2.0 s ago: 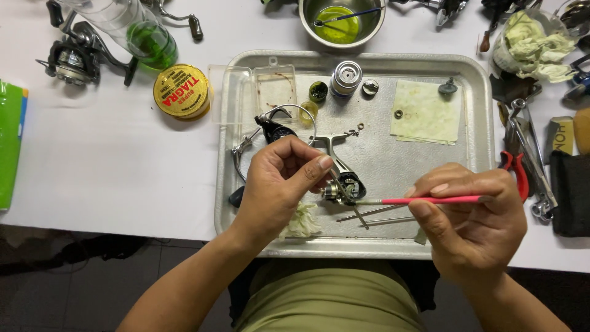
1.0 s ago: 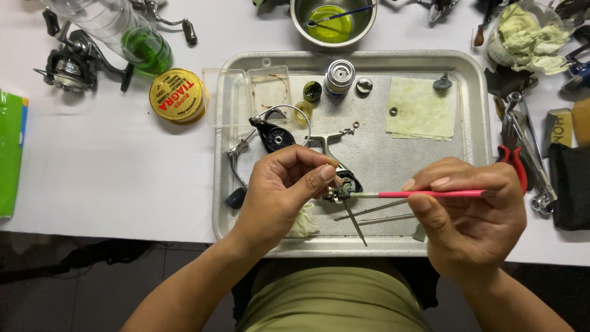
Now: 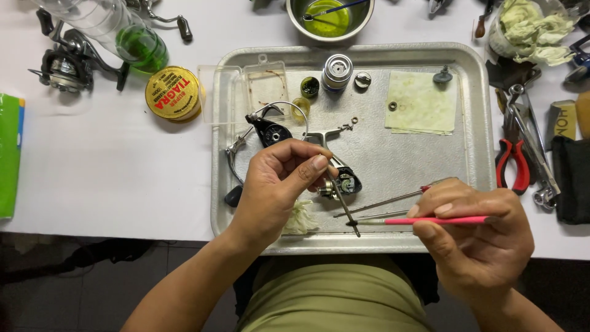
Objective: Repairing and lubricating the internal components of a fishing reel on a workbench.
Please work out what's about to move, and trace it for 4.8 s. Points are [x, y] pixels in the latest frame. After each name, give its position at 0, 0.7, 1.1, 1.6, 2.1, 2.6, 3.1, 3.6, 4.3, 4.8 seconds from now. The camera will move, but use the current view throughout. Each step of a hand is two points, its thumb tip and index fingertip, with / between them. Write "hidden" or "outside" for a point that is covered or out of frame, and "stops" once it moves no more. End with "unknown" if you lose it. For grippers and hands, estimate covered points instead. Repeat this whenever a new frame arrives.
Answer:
pink-handled brush: [420, 220] [408, 204] [448, 156] [409, 105] [395, 112] [405, 131] [395, 129] [399, 134] [403, 135] [402, 125]
thin metal reel shaft: [342, 201] [344, 203] [346, 172] [342, 134] [342, 141] [336, 142] [334, 142] [336, 146] stops
left hand: [325, 160]/[329, 156] [325, 162]/[328, 160] [321, 142]/[329, 137] [320, 102]/[329, 96] [321, 110]/[330, 103] [314, 106]/[323, 102] [318, 109]/[325, 103] [320, 110]/[324, 105] [318, 110]/[329, 107] [320, 112]/[331, 108]
right hand: [419, 225]/[451, 214] [403, 206]/[429, 202] [453, 157]/[477, 150] [424, 104]/[434, 92] [406, 110]/[417, 102] [414, 128]/[420, 115] [401, 126]/[411, 116] [401, 131]/[416, 123] [405, 131]/[419, 125] [407, 124]/[426, 117]

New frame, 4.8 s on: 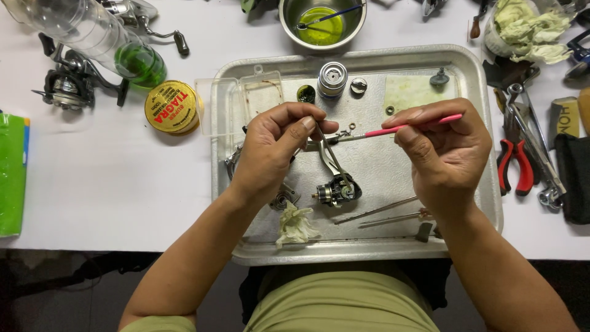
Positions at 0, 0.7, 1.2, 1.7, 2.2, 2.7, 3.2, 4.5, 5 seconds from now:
pink-handled brush: [395, 130] [401, 143] [401, 152] [395, 144] [399, 152] [376, 46] [254, 52] [277, 70] [277, 70]
thin metal reel shaft: [331, 153] [323, 146] [322, 147] [331, 158] [325, 150] [257, 142] [252, 181] [275, 191] [296, 195]
black reel body with silver foot: [342, 190] [342, 190] [342, 190] [342, 190] [342, 190] [342, 190] [342, 190] [354, 196] [367, 218]
left hand: [312, 120]/[324, 115] [303, 112]/[312, 106] [304, 113]/[313, 108] [315, 124]/[324, 116] [305, 117]/[306, 113] [214, 124]/[213, 116] [213, 160]/[216, 153] [236, 179]/[236, 176] [253, 182]/[253, 181]
right hand: [399, 128]/[417, 121] [406, 137]/[422, 129] [402, 147]/[419, 138] [396, 144]/[415, 137] [399, 153]/[420, 145] [368, 38]/[376, 19] [266, 66]/[257, 50] [336, 213]/[337, 180] [354, 235]/[352, 202]

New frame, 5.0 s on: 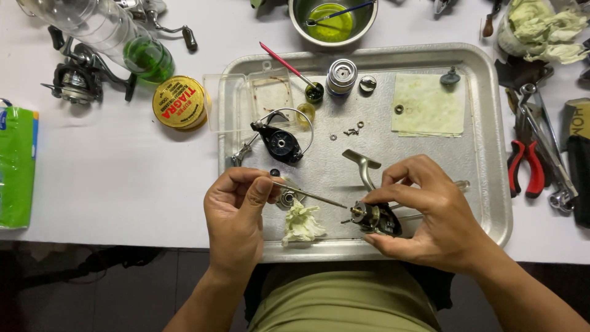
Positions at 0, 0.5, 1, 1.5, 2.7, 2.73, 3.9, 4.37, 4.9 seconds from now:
thin metal reel shaft: [308, 194] [311, 198] [317, 200] [321, 201] [330, 207] [331, 207] [328, 172] [375, 187] [381, 196]
black reel body with silver foot: [378, 218] [384, 219] [385, 221] [383, 219] [381, 222] [382, 222] [360, 213] [368, 245] [369, 251]
left hand: [266, 179]/[265, 179] [270, 181]/[268, 181] [275, 181]/[272, 181] [280, 185]/[276, 189] [301, 197]/[297, 197] [303, 197]/[297, 197] [341, 206]/[338, 196] [364, 220]/[368, 220] [370, 223]/[372, 228]
right hand: [366, 234]/[365, 201] [368, 231]/[374, 198] [369, 225]/[376, 200] [369, 221]/[379, 201] [370, 219]/[376, 199] [370, 220]/[377, 200] [338, 221]/[364, 194] [396, 163]/[383, 160] [385, 175]/[386, 178]

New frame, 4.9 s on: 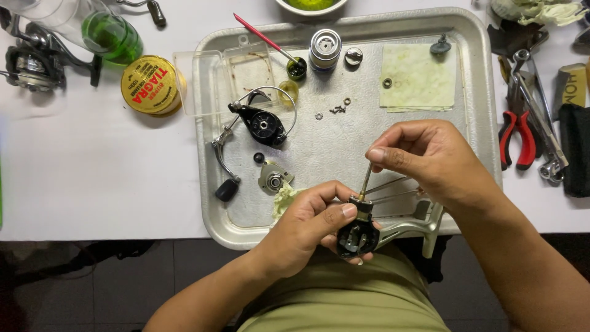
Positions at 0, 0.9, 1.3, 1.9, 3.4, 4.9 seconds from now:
thin metal reel shaft: [367, 178] [365, 181] [364, 181] [253, 127] [232, 124] [291, 122]
black reel body with silver foot: [357, 234] [354, 233] [353, 233] [274, 176] [274, 161] [319, 169]
left hand: [355, 208]/[358, 212] [352, 206]/[359, 209] [352, 208]/[357, 211] [249, 162]/[269, 148] [242, 165]/[243, 144] [292, 163]/[300, 148]
right hand: [370, 156]/[372, 159] [368, 163]/[372, 166] [367, 165]/[371, 168] [414, 98]/[412, 94] [347, 110]/[344, 106] [369, 120]/[361, 92]

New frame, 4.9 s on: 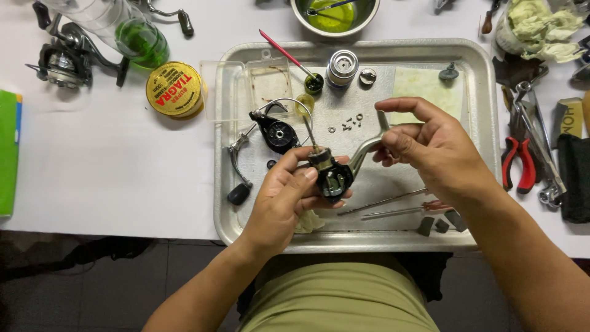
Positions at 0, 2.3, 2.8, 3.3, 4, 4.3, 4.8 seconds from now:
thin metal reel shaft: [310, 133] [374, 128] stops
black reel body with silver foot: [334, 179] [384, 168] [401, 167] stops
white tissue: hidden hidden hidden [374, 181] [423, 155] [344, 179] [379, 217]
right hand: [386, 136]/[378, 109] [431, 147]/[445, 132] [447, 151]/[460, 142] [360, 199]/[405, 118] [411, 176]/[403, 187] [375, 235]/[391, 242] [362, 238]/[356, 206]

